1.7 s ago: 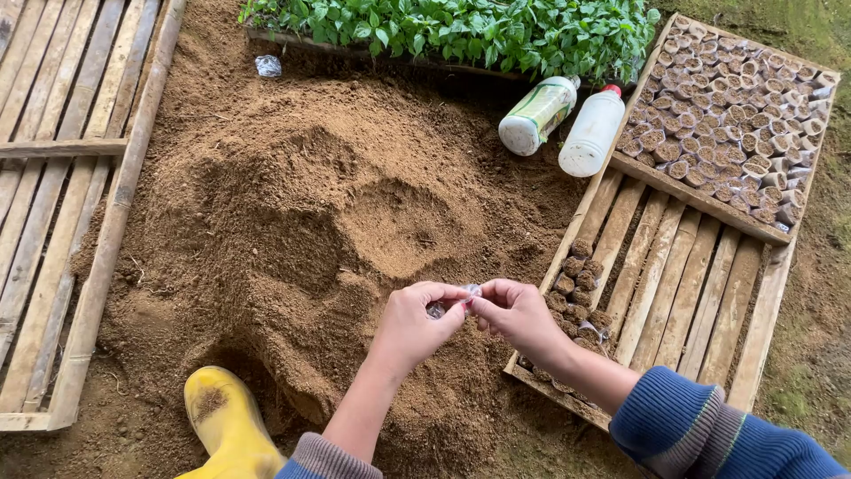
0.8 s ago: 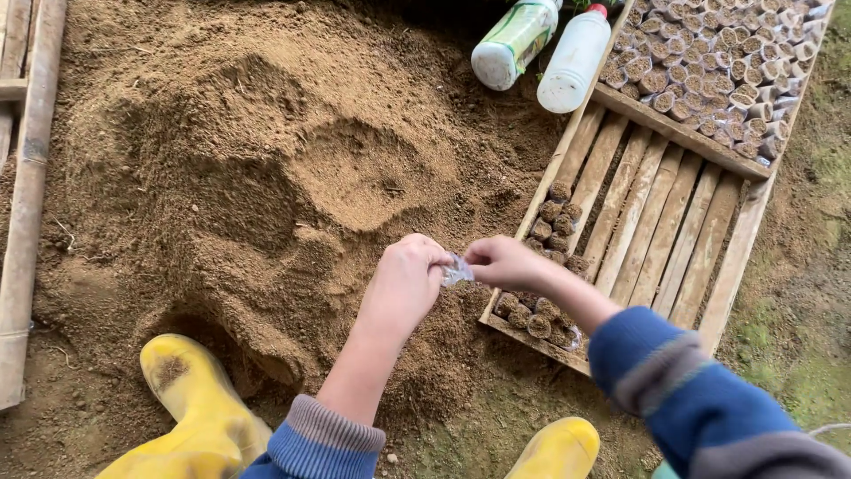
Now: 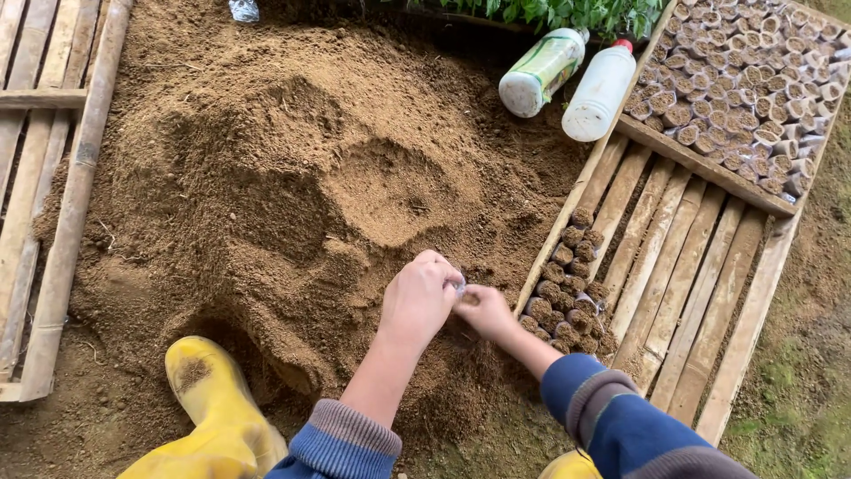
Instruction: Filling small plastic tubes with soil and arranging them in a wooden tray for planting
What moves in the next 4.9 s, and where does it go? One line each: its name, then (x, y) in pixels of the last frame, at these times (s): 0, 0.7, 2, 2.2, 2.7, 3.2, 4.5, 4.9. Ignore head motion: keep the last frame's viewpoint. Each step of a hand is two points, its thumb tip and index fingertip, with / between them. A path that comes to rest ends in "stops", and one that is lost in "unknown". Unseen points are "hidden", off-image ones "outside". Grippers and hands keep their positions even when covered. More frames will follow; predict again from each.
bunch of empty plastic tubes: hidden hidden hidden hidden (437, 282) hidden (428, 297) (433, 301)
left hand: (443, 286)/(456, 285) (448, 293)/(455, 290) (455, 301)/(458, 289) (449, 300)/(458, 288) (449, 300)/(465, 270) (451, 313)/(459, 252) (461, 321)/(460, 284) (456, 322)/(460, 298)
right hand: (453, 306)/(457, 303) (508, 202)/(508, 241) (489, 222)/(482, 259) (491, 225)/(481, 265) (466, 286)/(468, 256) (474, 278)/(470, 265) (507, 212)/(511, 238) (490, 208)/(500, 258)

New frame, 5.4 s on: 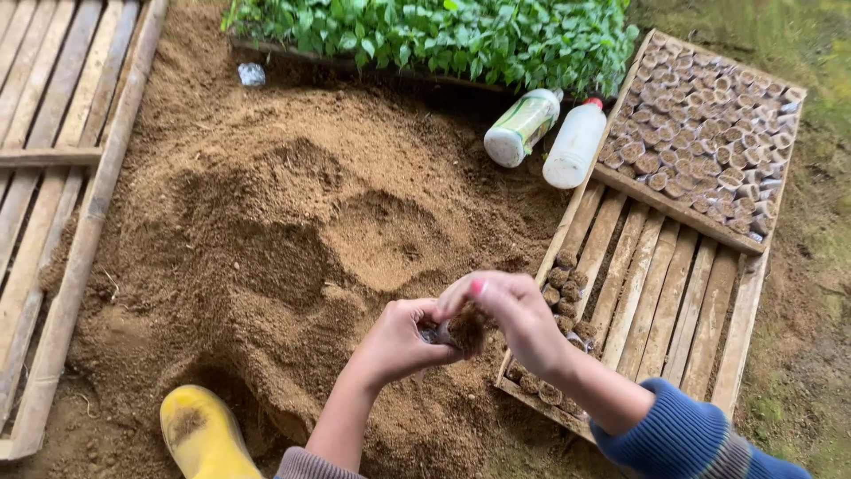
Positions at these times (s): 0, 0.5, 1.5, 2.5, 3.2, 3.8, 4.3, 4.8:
small clear plastic tube: (463, 333) (471, 377) (571, 338) (562, 293) (551, 301) hidden hidden hidden
bunch of empty plastic tubes: (429, 333) (444, 370) hidden hidden hidden (459, 319) hidden hidden
left hand: (458, 360)/(454, 342) (481, 399)/(485, 319) (481, 373)/(481, 344) (470, 378)/(469, 367) (473, 380)/(472, 367) (487, 317)/(474, 330) (435, 181)/(456, 196) (438, 171)/(453, 206)
right hand: (472, 283)/(441, 314) (528, 402)/(471, 350) (583, 348)/(570, 335) (565, 297)/(561, 294) (579, 319)/(552, 298) (507, 307)/(495, 304) (447, 242)/(454, 226) (459, 245)/(454, 246)

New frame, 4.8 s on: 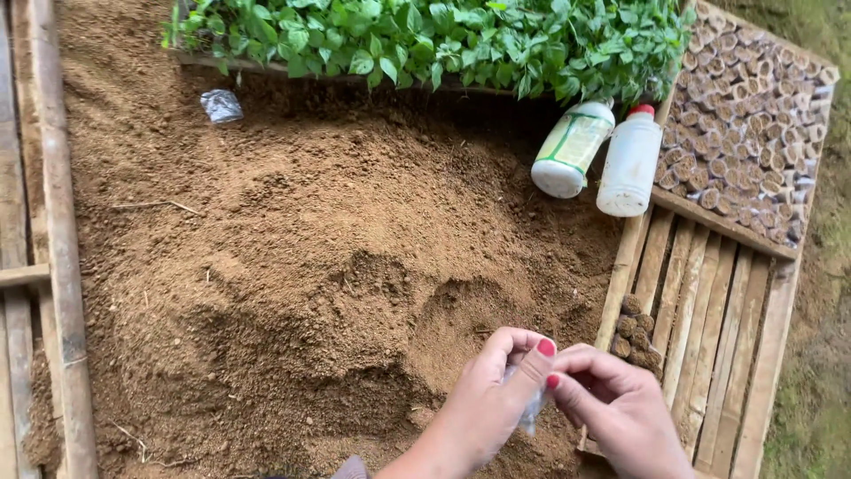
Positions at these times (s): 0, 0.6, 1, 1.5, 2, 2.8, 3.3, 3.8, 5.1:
small clear plastic tube: (532, 397) (451, 407) (479, 430) (480, 439) (449, 411) (429, 402) (432, 401) (433, 401) (443, 388)
bunch of empty plastic tubes: hidden (396, 478) (407, 452) outside (397, 437) (407, 431) (409, 427) stops
left hand: (549, 345)/(549, 351) (403, 380)/(432, 384) (462, 428)/(463, 425) (472, 463)/(445, 441) (433, 425)/(437, 416) (425, 414)/(431, 387) (418, 420)/(430, 395) (430, 414)/(435, 402) (429, 410)/(440, 380)
right hand: (552, 386)/(541, 380) (484, 403)/(472, 385) (507, 440)/(495, 404) (494, 435)/(491, 445) (462, 438)/(473, 453) (383, 373)/(379, 349) (461, 300)/(453, 313) (456, 342)/(460, 358) (447, 380)/(445, 384)

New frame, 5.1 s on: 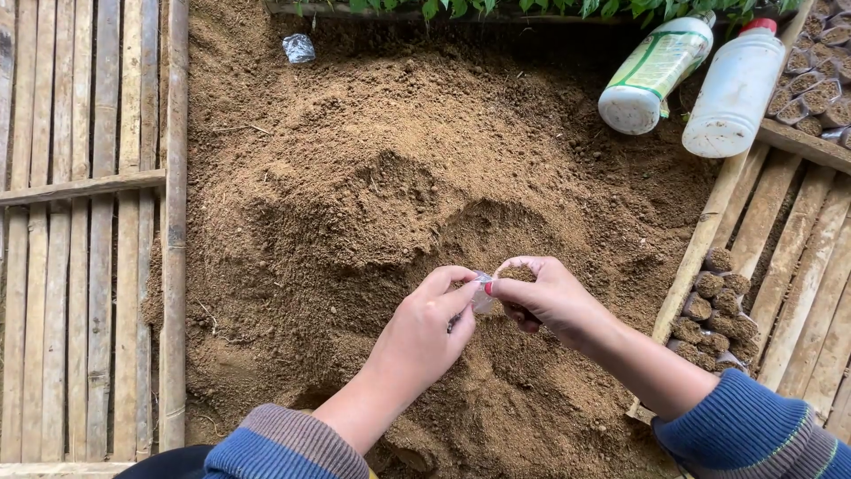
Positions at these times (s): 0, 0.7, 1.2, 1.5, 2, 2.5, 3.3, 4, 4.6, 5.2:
small clear plastic tube: (484, 294) (481, 310) (490, 317) (486, 305) (471, 285) (474, 294) (482, 302) (483, 290) (482, 288) (502, 304)
bunch of empty plastic tubes: (452, 322) (462, 324) (463, 324) (457, 319) (446, 304) (448, 310) (460, 318) (456, 307) (446, 312) (465, 319)
left hand: (467, 309)/(480, 283) (480, 326)/(482, 303) (487, 328)/(492, 302) (480, 319)/(489, 285) (458, 300)/(474, 274) (461, 310)/(474, 284) (477, 318)/(482, 289) (481, 305)/(483, 273) (465, 306)/(472, 267) (487, 325)/(501, 294)
right hand: (490, 291)/(489, 295) (519, 228)/(520, 276) (516, 237)/(509, 287) (491, 244)/(481, 277) (496, 254)/(485, 245) (473, 265)/(472, 278) (538, 220)/(545, 279) (492, 270)/(496, 253) (501, 296)/(492, 284) (528, 247)/(522, 255)

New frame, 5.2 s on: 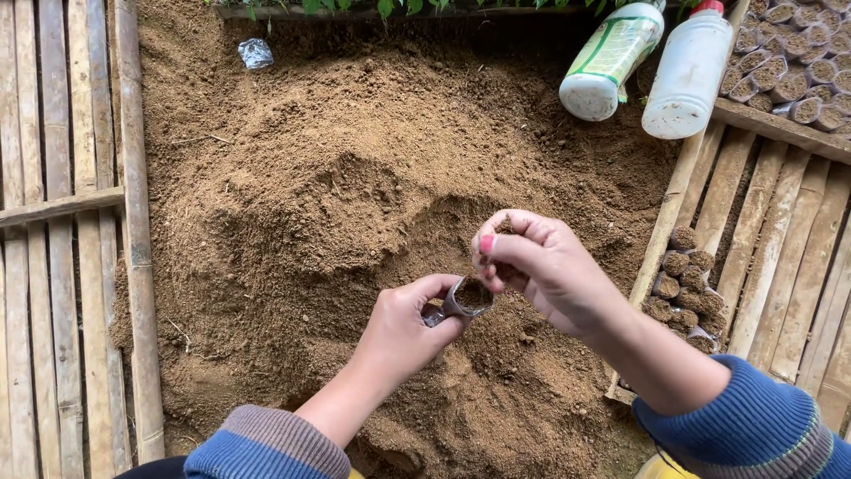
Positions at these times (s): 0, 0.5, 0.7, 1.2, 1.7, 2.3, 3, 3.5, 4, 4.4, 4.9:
left hand: (454, 319)/(466, 288) (463, 319)/(466, 298) (458, 313)/(468, 285) (445, 315)/(459, 272) (464, 320)/(461, 281) (484, 327)/(470, 295) (468, 320)/(471, 274) (457, 318)/(471, 289) (477, 322)/(476, 284) (479, 324)/(478, 294) (470, 321)/(472, 297)
right hand: (484, 239)/(480, 248) (476, 272)/(458, 269) (488, 310)/(483, 293) (475, 250)/(476, 252) (451, 332)/(465, 297) (497, 225)/(483, 246) (477, 309)/(486, 287) (486, 307)/(486, 291) (493, 307)/(493, 284) (503, 250)/(481, 265) (517, 328)/(452, 287)

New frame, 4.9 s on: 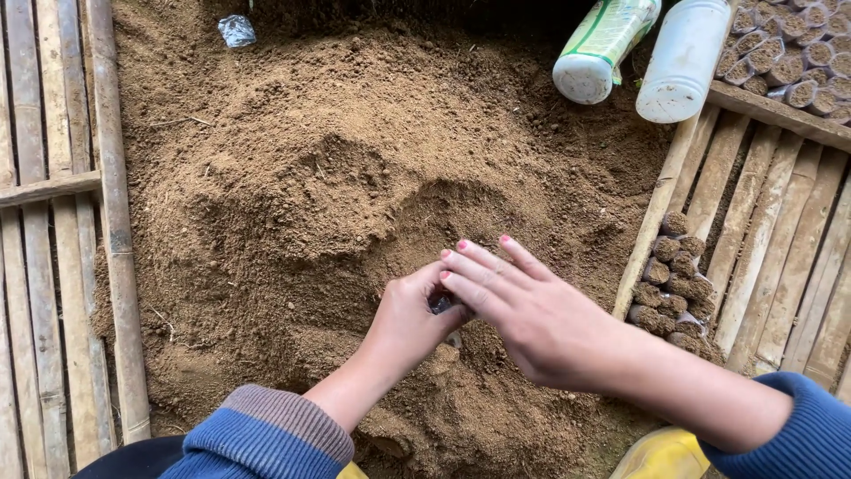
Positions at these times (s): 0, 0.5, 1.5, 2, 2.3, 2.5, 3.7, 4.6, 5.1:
small clear plastic tube: (459, 295) (501, 314) (652, 237) (641, 241) (638, 237) hidden hidden hidden hidden
bunch of empty plastic tubes: (440, 303) (477, 324) hidden hidden hidden (467, 376) (492, 340) (490, 321) (495, 306)
left hand: (465, 305)/(467, 281) (505, 341)/(494, 255) unknown
right hand: (513, 312)/(447, 270) (528, 355)/(495, 307) (669, 237)/(646, 226) (676, 257)/(639, 220) (665, 248)/(635, 216) (643, 228)/(627, 206) (562, 309)/(564, 315) (557, 308)/(562, 320) (550, 303)/(548, 309)

